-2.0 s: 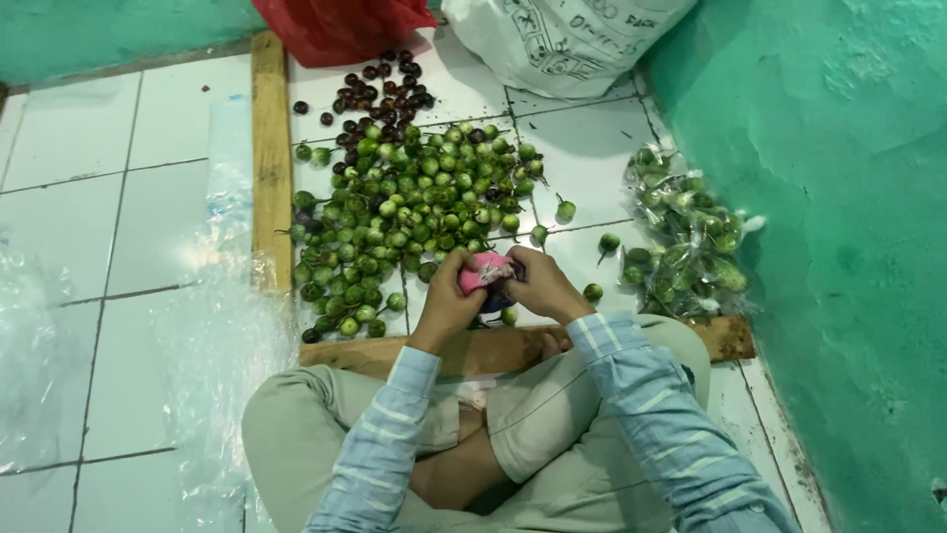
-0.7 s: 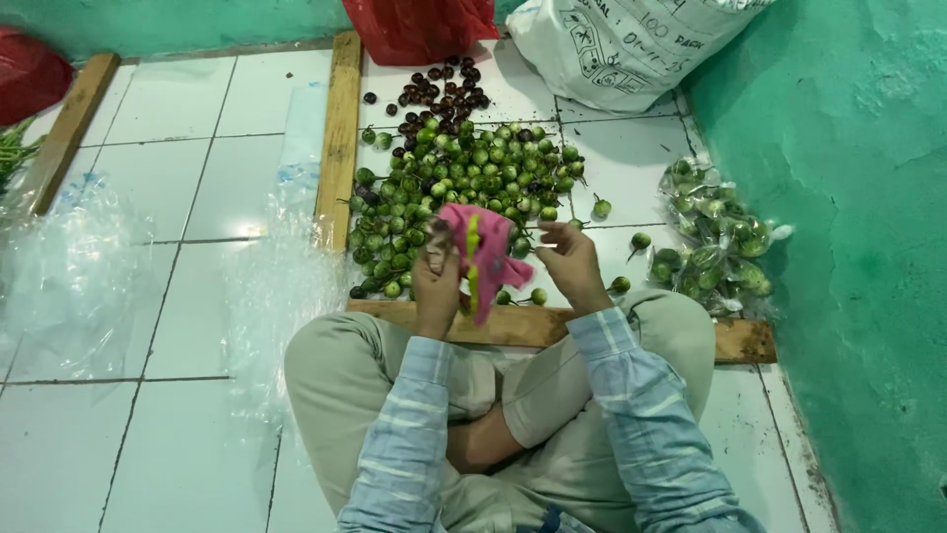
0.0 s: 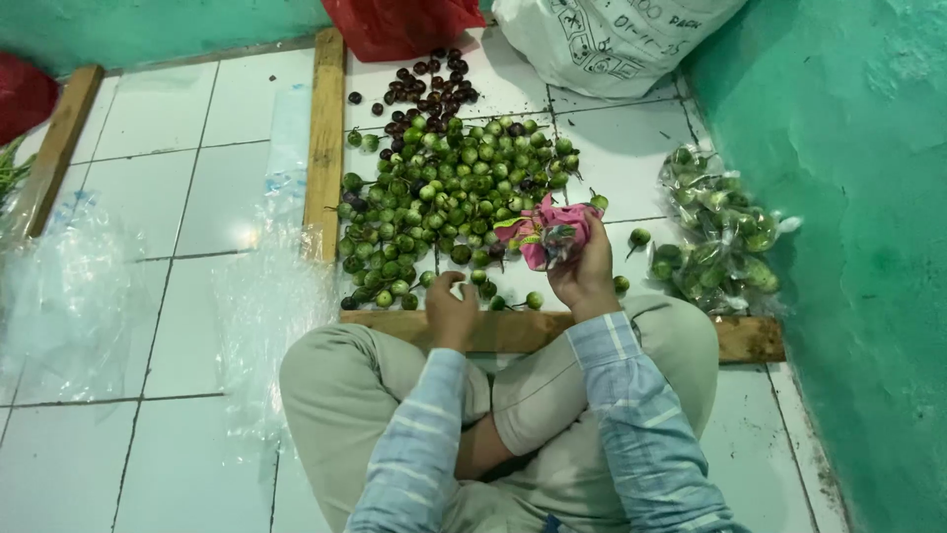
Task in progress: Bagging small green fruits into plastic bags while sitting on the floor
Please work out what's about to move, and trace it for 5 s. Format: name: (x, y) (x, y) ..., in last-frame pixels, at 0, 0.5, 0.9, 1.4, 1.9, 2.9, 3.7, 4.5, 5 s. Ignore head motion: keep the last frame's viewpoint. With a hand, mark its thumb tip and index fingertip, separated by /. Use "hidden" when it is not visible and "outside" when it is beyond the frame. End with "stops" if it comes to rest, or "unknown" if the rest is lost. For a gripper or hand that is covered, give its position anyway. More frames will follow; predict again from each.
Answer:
pink cloth: (545, 234) (554, 236) (552, 229) (501, 219) (488, 249) (472, 264) (488, 257) (510, 240) (499, 243)
small dark green-purple eggplant: hidden hidden hidden hidden hidden hidden hidden (474, 265) (480, 286)
left hand: (463, 288)/(463, 280) (462, 244)/(457, 242) (460, 252)/(458, 252) (487, 237)/(494, 235) (489, 266)/(501, 269) (482, 277)/(486, 270) (473, 268)/(476, 247) (460, 258)/(475, 256) (474, 278)/(470, 276)
right hand: (582, 209)/(567, 215) (584, 212)/(570, 218) (579, 204)/(567, 213) (508, 230)/(499, 212) (498, 225)/(505, 263) (477, 253)/(492, 272) (471, 255)/(481, 250) (512, 216)/(500, 251) (486, 246)/(495, 252)

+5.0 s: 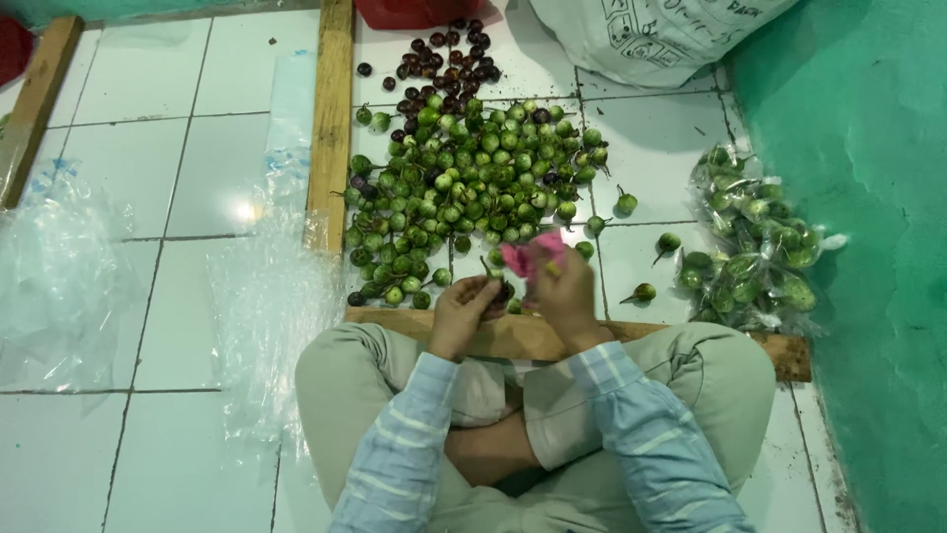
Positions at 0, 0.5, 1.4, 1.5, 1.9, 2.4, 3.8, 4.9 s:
pink cloth: (534, 255) (574, 245) (629, 228) (630, 229) (635, 223) (571, 230) (540, 255) (553, 250)
small round purple eggplant: hidden (519, 246) (529, 245) hidden hidden hidden hidden (525, 271)
left hand: (497, 285)/(490, 279) (485, 312)/(471, 318) (521, 258)/(513, 248) (526, 255)/(518, 249) (527, 257)/(527, 245) (555, 269)/(549, 238) (527, 284)/(531, 280) (512, 276)/(521, 293)
right hand: (520, 258)/(527, 263) (594, 223)/(583, 253) (673, 200)/(643, 231) (676, 201)/(644, 232) (683, 188)/(646, 218) (547, 237)/(553, 238) (534, 251)/(539, 274) (567, 246)/(556, 273)

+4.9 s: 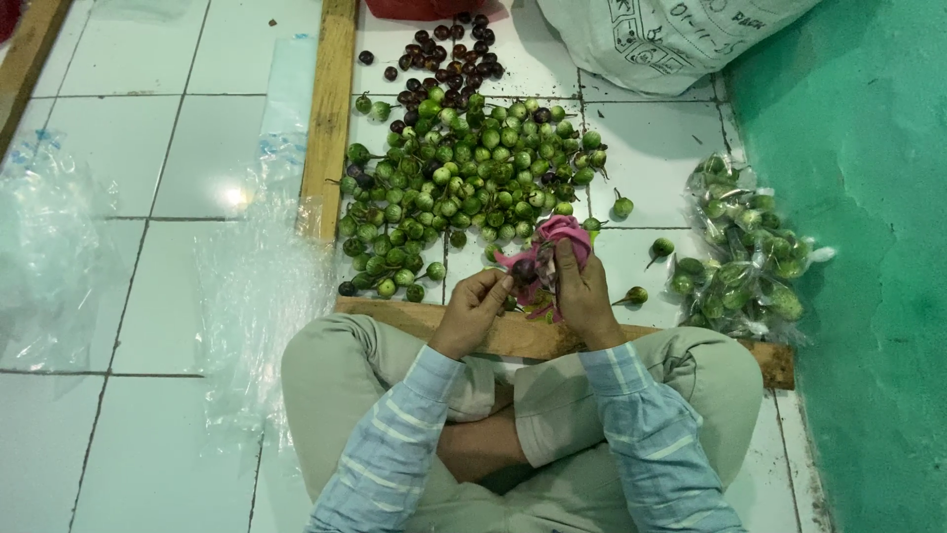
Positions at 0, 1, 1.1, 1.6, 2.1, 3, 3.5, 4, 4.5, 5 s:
pink cloth: (552, 252) (552, 249) (551, 249) (533, 260) (599, 183) (573, 182) (536, 217) (506, 232) (518, 226) (528, 215)
small round purple eggplant: (524, 271) (494, 329) stops
small round purple eggplant: (547, 178) (547, 178) (547, 178) (547, 178) hidden hidden (496, 243) (490, 246) stops
left hand: (509, 276)/(517, 294) (490, 313)/(487, 314) (490, 308)/(488, 307) (491, 313)/(484, 301) (550, 190)/(546, 179) (549, 221)/(550, 189) (492, 255)/(493, 232) (496, 264)/(492, 261) (480, 252)/(475, 235) (484, 250)/(487, 235)
right hand: (566, 248)/(553, 275) (541, 244)/(555, 271) (536, 244)/(551, 273) (521, 278)/(534, 276) (591, 176)/(595, 191) (555, 201)/(563, 214) (536, 213)/(537, 236) (496, 240)/(514, 258) (507, 225)/(508, 251) (519, 209)/(516, 231)

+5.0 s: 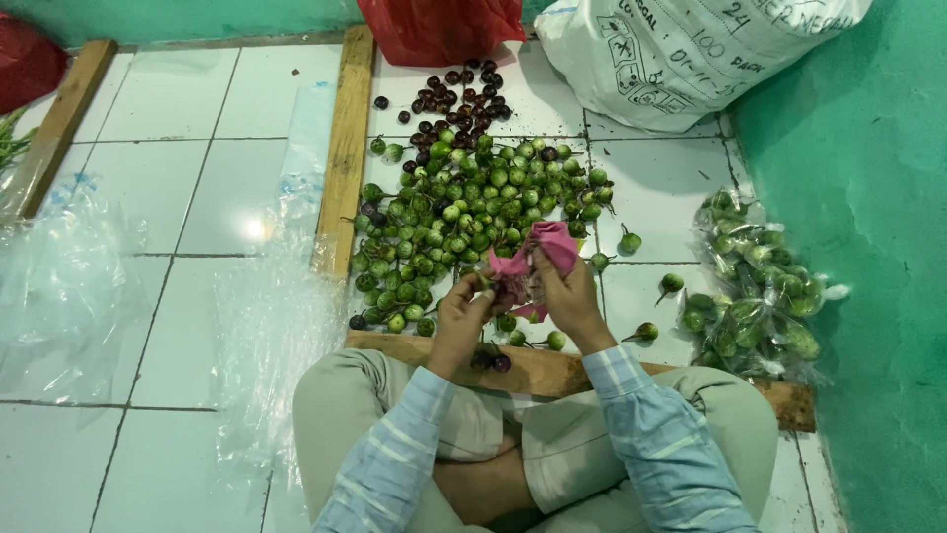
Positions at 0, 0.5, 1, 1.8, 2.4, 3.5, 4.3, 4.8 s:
pink cloth: (537, 258) (509, 280) (508, 278) (517, 269) (512, 277) (511, 286) (528, 315) (529, 345)
small round purple eggplant: (494, 289) hidden hidden (499, 287) hidden hidden (461, 321) hidden
left hand: (494, 290)/(498, 275) (498, 297)/(501, 287) (492, 296)/(496, 292) (487, 287)/(492, 289) (500, 299)/(492, 269) (487, 292)/(495, 291) (475, 319)/(464, 307) (470, 343)/(459, 348)
right hand: (528, 253)/(525, 273) (505, 290)/(513, 293) (493, 285)/(513, 304) (510, 273)/(509, 285) (496, 287)/(511, 298) (499, 296)/(512, 298) (518, 319)/(537, 321) (538, 365)/(554, 350)

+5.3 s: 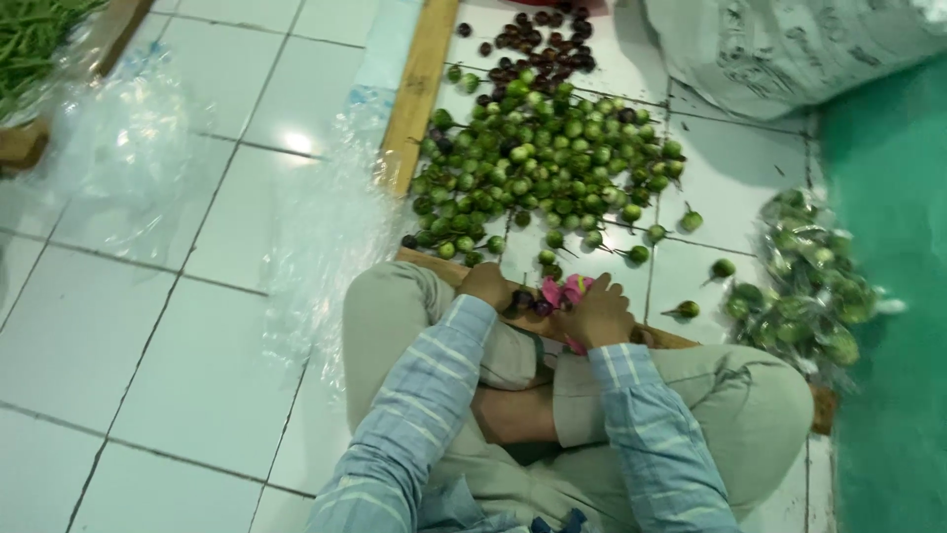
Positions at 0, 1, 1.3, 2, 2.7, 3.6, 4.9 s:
small dark green-purple eggplant: (521, 301) hidden hidden hidden hidden hidden (570, 231)
small clear plastic bag: hidden hidden hidden (380, 231) (470, 222) (570, 265) (542, 218)
left hand: (502, 294)/(495, 294) (353, 255)/(322, 239) (345, 249)/(347, 253) (370, 223)/(377, 222) (521, 291)/(507, 262) (571, 268)/(560, 262) (530, 206)/(535, 193)
right hand: (555, 313)/(607, 281) (364, 238)/(371, 216) (361, 239)/(363, 216) (393, 234)/(390, 226) (519, 282)/(507, 282) (572, 272)/(580, 269) (567, 246)/(576, 215)

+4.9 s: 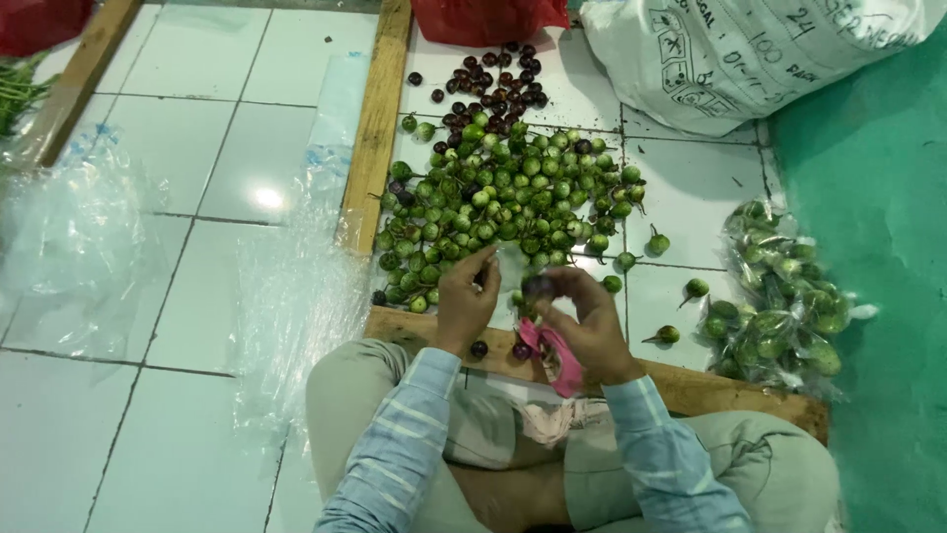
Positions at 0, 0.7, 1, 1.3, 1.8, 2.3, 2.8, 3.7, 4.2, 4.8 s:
small round purple eggplant: (521, 351) (521, 351) (521, 351) (521, 351) (528, 335) (538, 310) hidden hidden hidden hidden
small round purple eggplant: (478, 349) (478, 349) (478, 349) (478, 349) (478, 349) (478, 349) (478, 349) (509, 324) (516, 297) hidden
small clear plastic bag: (507, 274) (519, 295) (526, 299) (529, 292) (522, 296) (517, 305) (513, 304) (503, 293) (509, 313) (523, 297)
left hand: (493, 263)/(497, 249) (512, 268)/(524, 262) (514, 268)/(525, 260) (512, 266)/(519, 257) (502, 268)/(510, 265) (513, 274)/(518, 272) (500, 268)/(507, 265) (498, 273)/(498, 271) (505, 281)/(513, 283) (494, 276)/(507, 244)
right hand: (534, 305)/(540, 272) (534, 293)/(543, 275) (538, 296)/(546, 280) (543, 284)/(540, 280) (525, 354)/(519, 347) (532, 320)/(532, 297) (530, 297)/(534, 304) (499, 335)/(496, 315) (512, 301)/(518, 285) (535, 297)/(543, 313)

